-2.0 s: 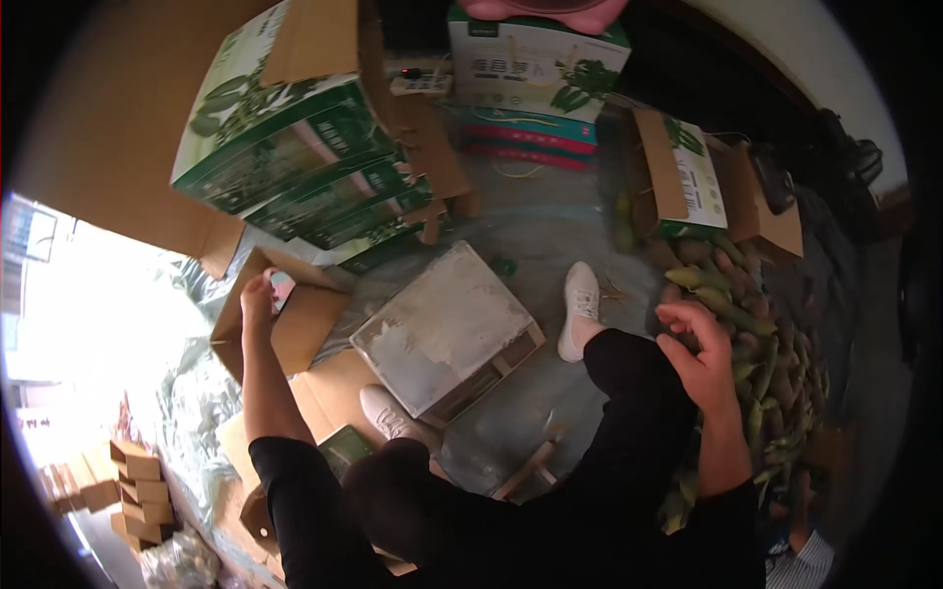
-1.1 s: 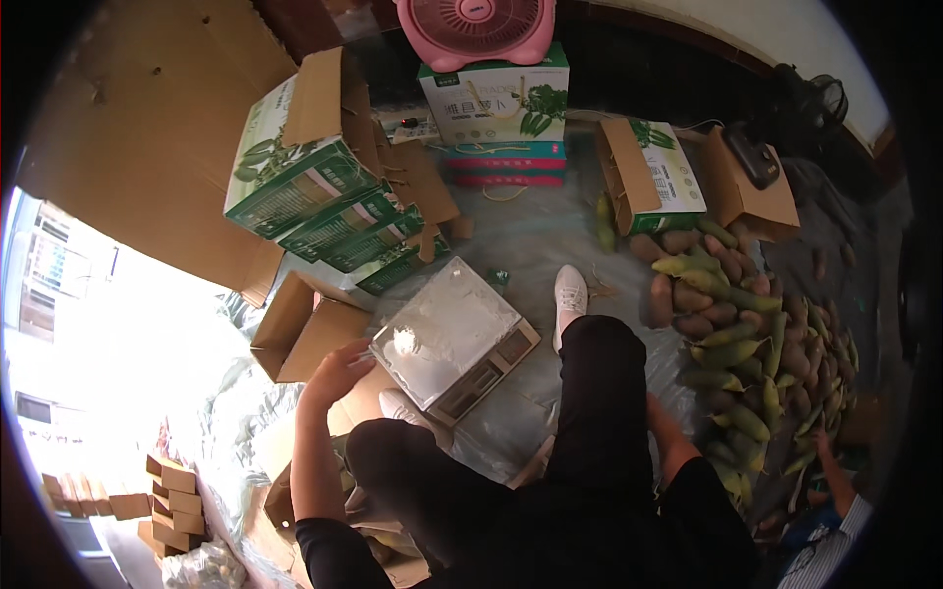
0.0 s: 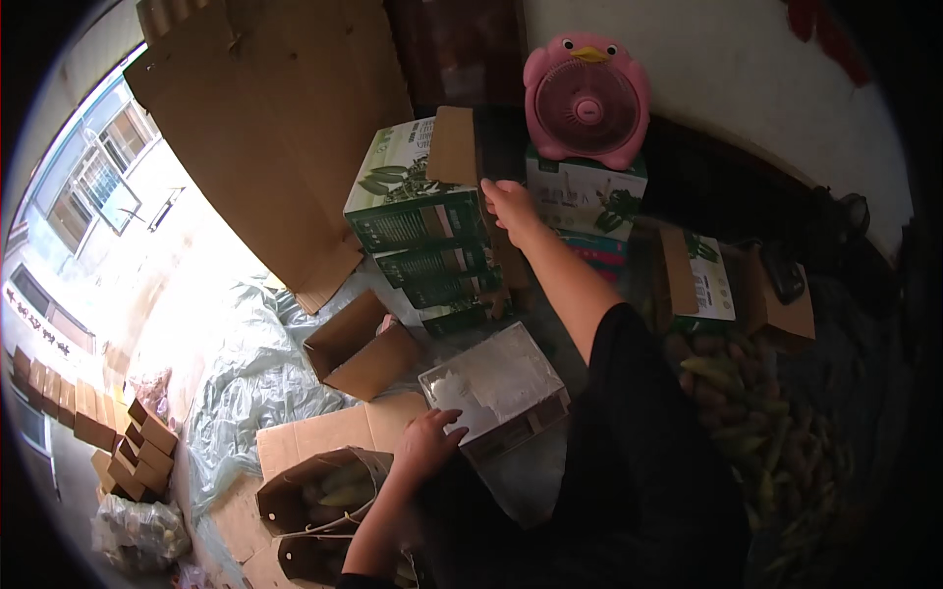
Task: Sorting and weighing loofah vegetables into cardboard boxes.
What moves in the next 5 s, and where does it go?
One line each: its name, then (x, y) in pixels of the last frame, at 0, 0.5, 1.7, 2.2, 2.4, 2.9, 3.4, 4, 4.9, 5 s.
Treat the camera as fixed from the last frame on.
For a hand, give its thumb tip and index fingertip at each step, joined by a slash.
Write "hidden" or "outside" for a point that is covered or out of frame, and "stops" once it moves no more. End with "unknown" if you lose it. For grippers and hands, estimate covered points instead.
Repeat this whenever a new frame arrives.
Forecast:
green and white cardboard gift box: (417, 180) (411, 193) (485, 352) (473, 358) (488, 358) (486, 362) (484, 359) stops
right hand: (478, 184)/(480, 190) (442, 191)/(440, 197) (561, 367)/(553, 360) (552, 368)/(542, 359) (564, 366)/(555, 358) (564, 371)/(557, 368) (564, 363)/(554, 360) (560, 359)/(549, 355) (616, 290)/(623, 263) (620, 261)/(628, 237)

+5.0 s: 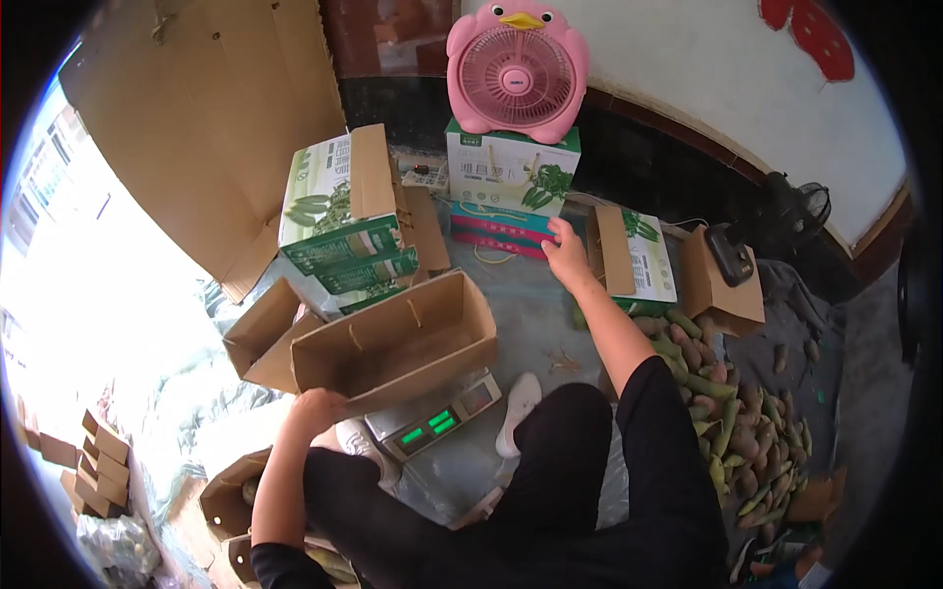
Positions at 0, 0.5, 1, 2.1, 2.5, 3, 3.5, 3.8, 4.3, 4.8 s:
left hand: (345, 411)/(346, 406) (341, 422)/(346, 414) (335, 429)/(343, 419) (335, 428)/(344, 420) (338, 427)/(345, 420) (341, 424)/(348, 417) (361, 420)/(360, 417) (350, 430)/(344, 423) (348, 429)/(347, 400) (341, 425)/(343, 397)
right hand: (543, 242)/(551, 215) (560, 191)/(573, 176) (544, 154)/(560, 136) (532, 157)/(552, 138) (534, 156)/(553, 136) (543, 204)/(549, 184) (599, 412)/(599, 411) (576, 474)/(577, 468) (581, 472)/(584, 466) (598, 511)/(595, 505)

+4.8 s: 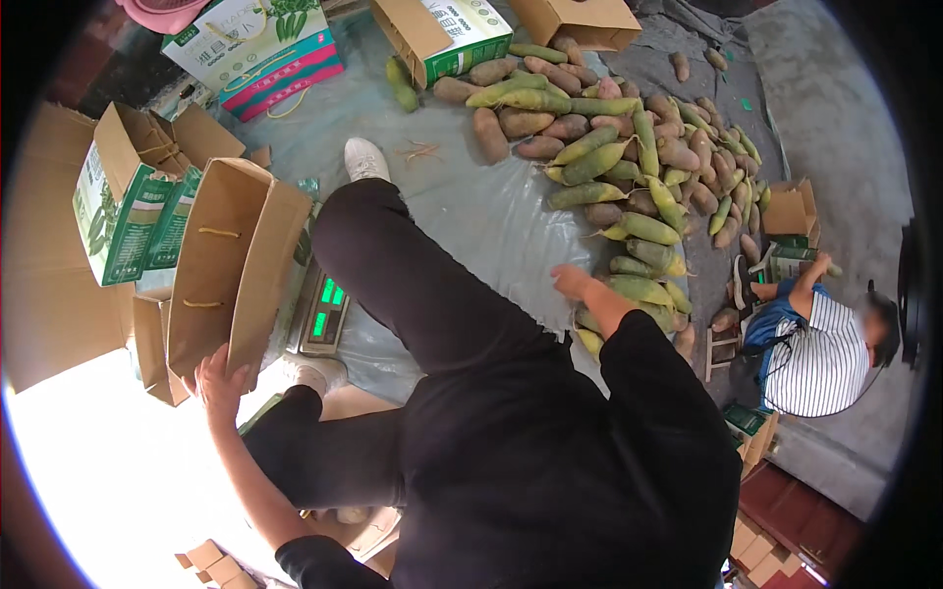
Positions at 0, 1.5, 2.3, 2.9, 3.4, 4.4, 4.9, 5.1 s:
thick green radish: (641, 290) (641, 290) (626, 265) (292, 118) (222, 283) hidden hidden hidden
left hand: (244, 374)/(227, 347) (258, 364)/(243, 345) (257, 353)/(247, 344) (257, 349)/(249, 340) (263, 345)/(263, 340) (253, 353)/(246, 346) (240, 356)/(235, 347) (244, 354)/(239, 343)
right hand: (557, 283)/(551, 278) (625, 297)/(620, 284) (610, 264)/(611, 238) (386, 97)/(395, 40) (230, 227)/(220, 194) (597, 284)/(602, 283) (618, 294)/(618, 283) (618, 301)/(616, 289)

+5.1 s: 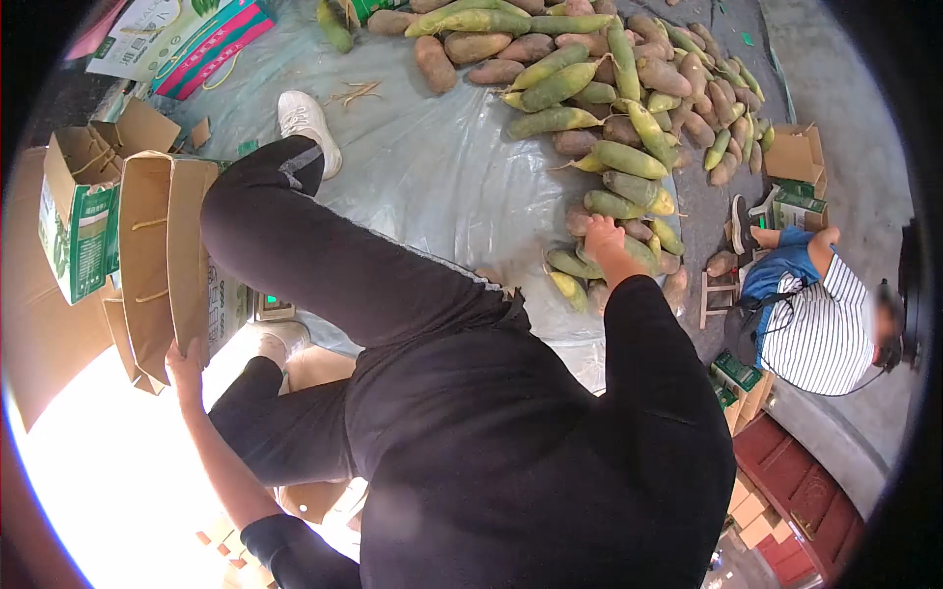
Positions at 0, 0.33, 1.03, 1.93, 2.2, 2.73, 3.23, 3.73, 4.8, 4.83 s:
long green radish: (635, 250) (632, 252) (619, 227) (138, 116) (126, 243) (200, 268) stops
left hand: (193, 341)/(189, 330) (190, 340)/(187, 330) (203, 333)/(198, 324) (209, 324)/(207, 317) (205, 327)/(207, 317) (209, 325)/(210, 315) (197, 334)/(190, 323) (196, 338)/(192, 329) (197, 345)/(192, 337) (197, 345)/(192, 337)
right hand: (593, 239)/(590, 224) (593, 246)/(589, 234) (587, 220)/(584, 217) (170, 23)/(156, 9) (92, 216)/(86, 203) (192, 131)/(189, 121) (476, 169)/(483, 167) (525, 204)/(529, 203) (602, 159)/(599, 150) (603, 160)/(600, 150)

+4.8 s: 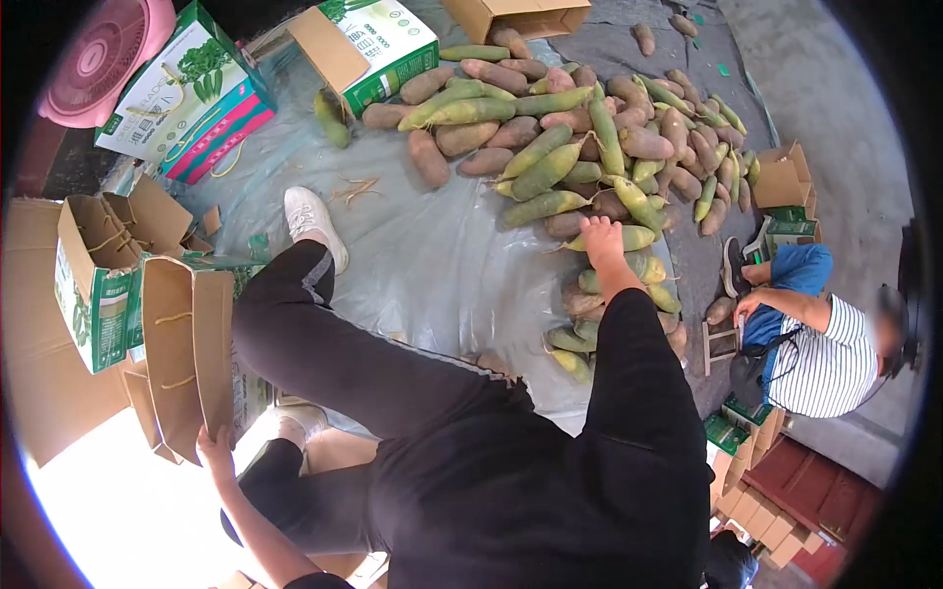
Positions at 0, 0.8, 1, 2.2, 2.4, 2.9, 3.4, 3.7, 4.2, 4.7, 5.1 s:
green radish with pale tip: (619, 239) (534, 174) (400, 123) hidden hidden hidden hidden (234, 374) stops
tapered green radish: (473, 110) (473, 110) (473, 110) (473, 110) (473, 110) (473, 110) (473, 110) (473, 110) (487, 111) (428, 138) (142, 174)
left hand: (222, 430)/(217, 422) (237, 426)/(231, 416) (240, 428)/(237, 417) (233, 426)/(223, 418) (234, 424)/(224, 416) (228, 432)/(219, 426) (230, 442)/(224, 437) (229, 434)/(228, 432) (236, 426)/(234, 420) (244, 420)/(241, 418) (242, 421)/(242, 421)
right hand: (592, 237)/(589, 228) (545, 170)/(559, 144) (418, 118)/(427, 71) (171, 290)/(161, 260) (351, 161)/(350, 144) (433, 165)/(436, 148) (411, 154)/(409, 145) (432, 145)/(431, 145) (510, 126)/(508, 121) (435, 49)/(425, 41) (50, 140)/(53, 131)

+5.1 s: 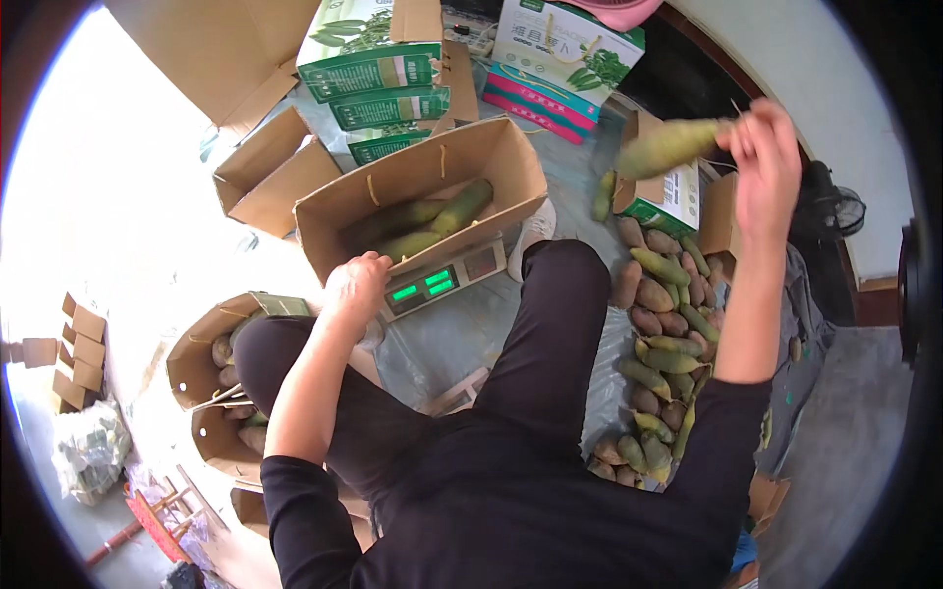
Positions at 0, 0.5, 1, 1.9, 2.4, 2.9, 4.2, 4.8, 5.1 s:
tapered green radish: (670, 147) (530, 179) hidden hidden hidden hidden hidden hidden hidden
green radish with stalk: (670, 361) (670, 361) (670, 361) (670, 361) (670, 361) (668, 360) (676, 348) (683, 244) (533, 132)
left hand: (385, 277)/(381, 277) (375, 273)/(377, 263) (372, 269)/(371, 243) (329, 286)/(336, 241) (348, 308)/(348, 252) (348, 309)/(344, 252) (383, 321)/(367, 262) (389, 324)/(371, 261) (391, 324)/(372, 262)
right hand: (753, 118)/(745, 104) (501, 108)/(501, 96) (602, 261)/(602, 254) (674, 384)/(680, 382) (691, 375)/(700, 375) (690, 369)/(696, 370) (671, 362)/(677, 357) (767, 250)/(769, 237) (664, 73)/(657, 51)

